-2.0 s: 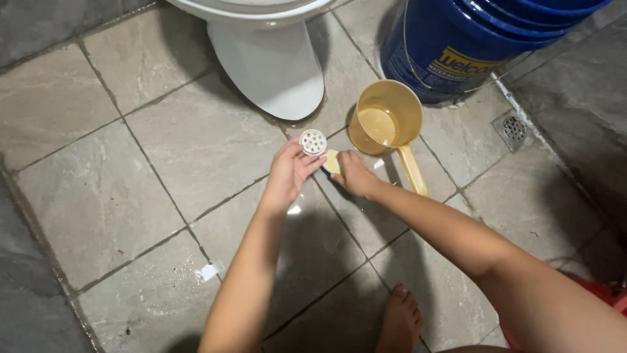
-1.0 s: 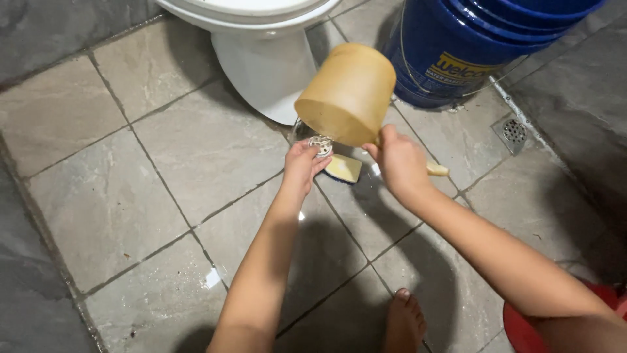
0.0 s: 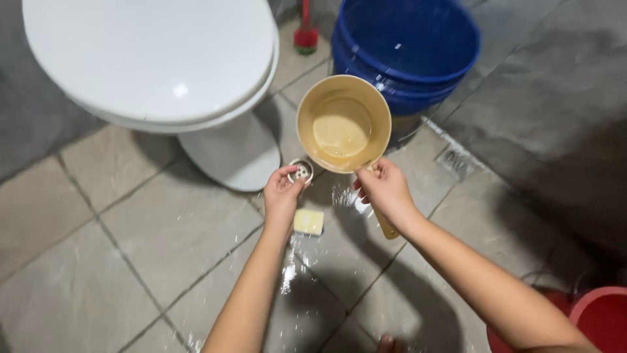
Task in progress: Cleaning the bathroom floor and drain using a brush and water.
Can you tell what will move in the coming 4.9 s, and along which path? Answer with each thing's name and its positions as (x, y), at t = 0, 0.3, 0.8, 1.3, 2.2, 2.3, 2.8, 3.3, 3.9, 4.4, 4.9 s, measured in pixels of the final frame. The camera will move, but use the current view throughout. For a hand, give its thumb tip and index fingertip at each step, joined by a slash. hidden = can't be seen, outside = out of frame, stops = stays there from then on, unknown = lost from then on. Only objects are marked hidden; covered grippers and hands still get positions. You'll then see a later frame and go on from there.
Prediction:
small round metal drain strainer: (300, 172) (331, 133) (333, 110) (336, 104) (302, 166) (298, 179) (283, 213) (263, 217) (276, 220) (275, 213) (276, 210)
yellow scrub brush with blue bristles: (308, 222) (308, 222) (308, 222) (308, 222) (308, 222) (308, 222) (308, 222) (296, 224) (285, 222) (275, 219) (272, 229)
yellow plastic water dipper: (344, 124) (399, 46) (409, 80) (384, 56) (356, 129) (343, 151) (342, 191) (335, 190) stops
left hand: (302, 180)/(297, 168) (335, 140)/(321, 118) (335, 116)/(324, 97) (336, 112)/(328, 92) (305, 168)/(293, 158) (299, 180)/(293, 167) (265, 210)/(276, 205) (248, 218)/(254, 208) (265, 216)/(277, 207) (263, 203)/(279, 200) (262, 203)/(278, 200)
right hand: (357, 166)/(360, 173) (405, 113)/(410, 117) (394, 89)/(397, 86) (390, 74)/(389, 87) (365, 167)/(384, 165) (359, 181)/(377, 179) (359, 209)/(362, 215) (299, 235)/(303, 218) (286, 232)/(285, 213) (285, 228)/(286, 207) (289, 235)/(285, 213)

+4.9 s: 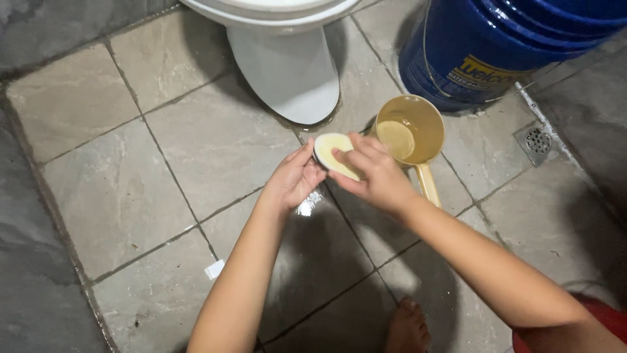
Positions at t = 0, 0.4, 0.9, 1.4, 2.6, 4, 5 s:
small round metal drain strainer: (322, 150) (324, 147) (326, 143) (325, 147) (326, 165) (324, 155) (329, 157)
yellow scrub brush with blue bristles: (336, 156) (334, 157) (346, 163) (350, 152) (344, 153) (349, 153) (348, 133)
left hand: (309, 139)/(327, 140) (307, 139)/(326, 141) (318, 141)/(326, 131) (316, 137)/(327, 135) (315, 148)/(335, 150) (312, 147)/(327, 146) (312, 152)/(329, 152)
right hand: (336, 176)/(337, 152) (338, 180)/(335, 155) (341, 183)/(340, 161) (347, 175)/(344, 154) (343, 174)/(342, 150) (352, 177)/(348, 154) (343, 158)/(345, 135)

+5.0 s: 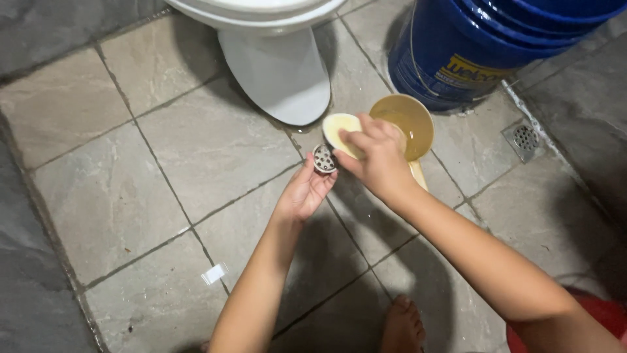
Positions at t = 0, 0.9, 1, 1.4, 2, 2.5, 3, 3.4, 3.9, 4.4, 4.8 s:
small round metal drain strainer: (324, 159) (321, 160) (320, 161) (312, 149) (331, 156) (345, 149) (363, 144) (415, 128) (470, 153) (461, 166) (461, 171)
yellow scrub brush with blue bristles: (344, 134) (346, 157) (341, 157) (340, 173) (360, 189) stops
yellow plastic water dipper: (401, 128) (401, 128) (401, 128) (401, 128) (393, 134) (410, 111) (436, 109) (491, 156) (516, 188) (508, 193) (508, 193)
left hand: (308, 154)/(325, 154) (307, 156)/(320, 153) (309, 153)/(321, 153) (296, 146)/(308, 144) (321, 154)/(328, 152) (342, 143)/(343, 144) (359, 143)/(355, 136) (408, 131)/(408, 123) (461, 152)/(458, 147) (455, 163)/(453, 159) (459, 176)/(457, 163)
right hand: (338, 159)/(341, 137) (343, 180)/(344, 156) (338, 180)/(339, 156) (337, 179)/(342, 159) (402, 163)/(407, 175) (411, 151)/(430, 153) (428, 152)/(448, 154) (476, 185)/(474, 201) (512, 228)/(505, 238) (527, 199)/(526, 200) (497, 177)/(501, 168)

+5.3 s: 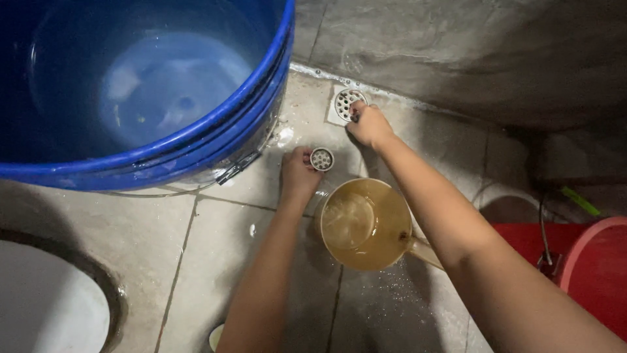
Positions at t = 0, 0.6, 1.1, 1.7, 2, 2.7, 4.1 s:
small round metal drain strainer: (321, 159) (325, 158) (325, 158) (325, 159) (323, 160) (323, 164) (300, 143)
left hand: (322, 169)/(312, 152) (322, 169)/(314, 154) (323, 172)/(314, 155) (322, 172)/(314, 155) (322, 173)/(313, 156) (318, 175)/(312, 159) (326, 160)/(301, 134)
right hand: (351, 124)/(353, 110) (358, 116)/(356, 114) (353, 114)/(361, 113) (348, 121)/(350, 106) (380, 108)/(377, 93) (359, 124)/(351, 104) (408, 200)/(385, 235)

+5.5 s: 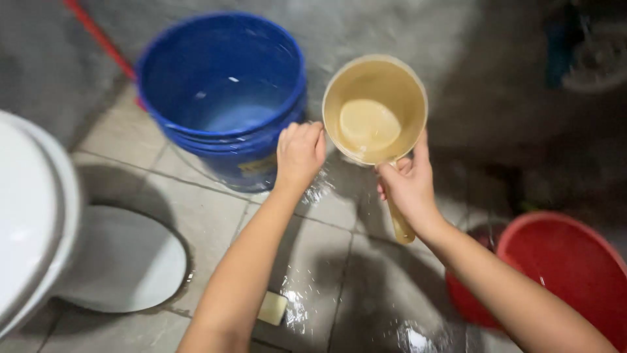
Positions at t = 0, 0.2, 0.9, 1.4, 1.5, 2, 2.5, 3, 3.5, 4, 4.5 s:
small round metal drain strainer: (322, 186) (322, 186) (322, 186) (322, 186) (322, 186) (322, 186) (297, 189) (344, 167) (331, 171) (359, 144) (362, 139)
yellow plastic water dipper: (374, 110) (283, 42) (232, 102) (285, 41) (316, 51) (360, 165) (366, 214) (368, 216) (368, 218) (367, 217) (375, 211)
left hand: (321, 133)/(320, 126) (261, 102)/(255, 101) (220, 106)/(221, 115) (283, 139)/(283, 132) (306, 160)/(312, 151) (320, 187)/(315, 186) (300, 196)/(302, 193) (333, 172)/(335, 169) (325, 179)/(325, 178) (351, 159)/(352, 155) (330, 184)/(330, 184)
right hand: (381, 166)/(414, 118) (313, 113)/(346, 46) (246, 106)/(243, 107) (305, 52)/(318, 22) (340, 83)/(349, 26) (373, 183)/(390, 149) (385, 238)/(392, 220) (386, 239)/(397, 217) (389, 239)/(397, 219) (388, 237)/(397, 217) (390, 230)/(397, 216)

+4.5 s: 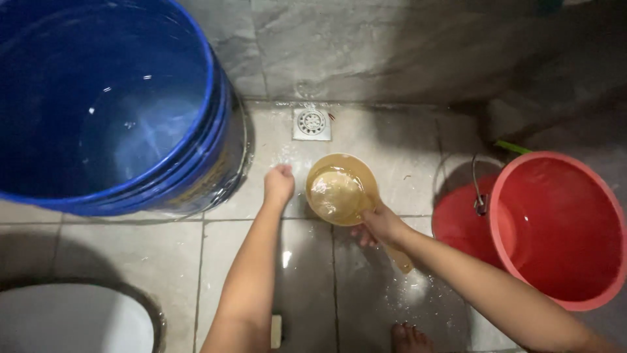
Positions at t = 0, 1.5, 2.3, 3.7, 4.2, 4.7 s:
yellow plastic water dipper: (342, 190) (296, 127) (344, 126) (104, 146) (128, 132) (128, 132)
large blue bucket: (118, 108) (118, 108) (118, 108) (118, 108) (115, 129) (166, 157)
left hand: (287, 169)/(289, 168) (294, 153)/(280, 113) (297, 156)/(293, 156) (24, 151)/outside (57, 175)/outside (24, 179)/(19, 179)
right hand: (363, 208)/(367, 189) (330, 174)/(319, 176) (345, 173)/(361, 160) (117, 137)/(115, 96) (165, 128)/(241, 117) (244, 162)/(251, 125)

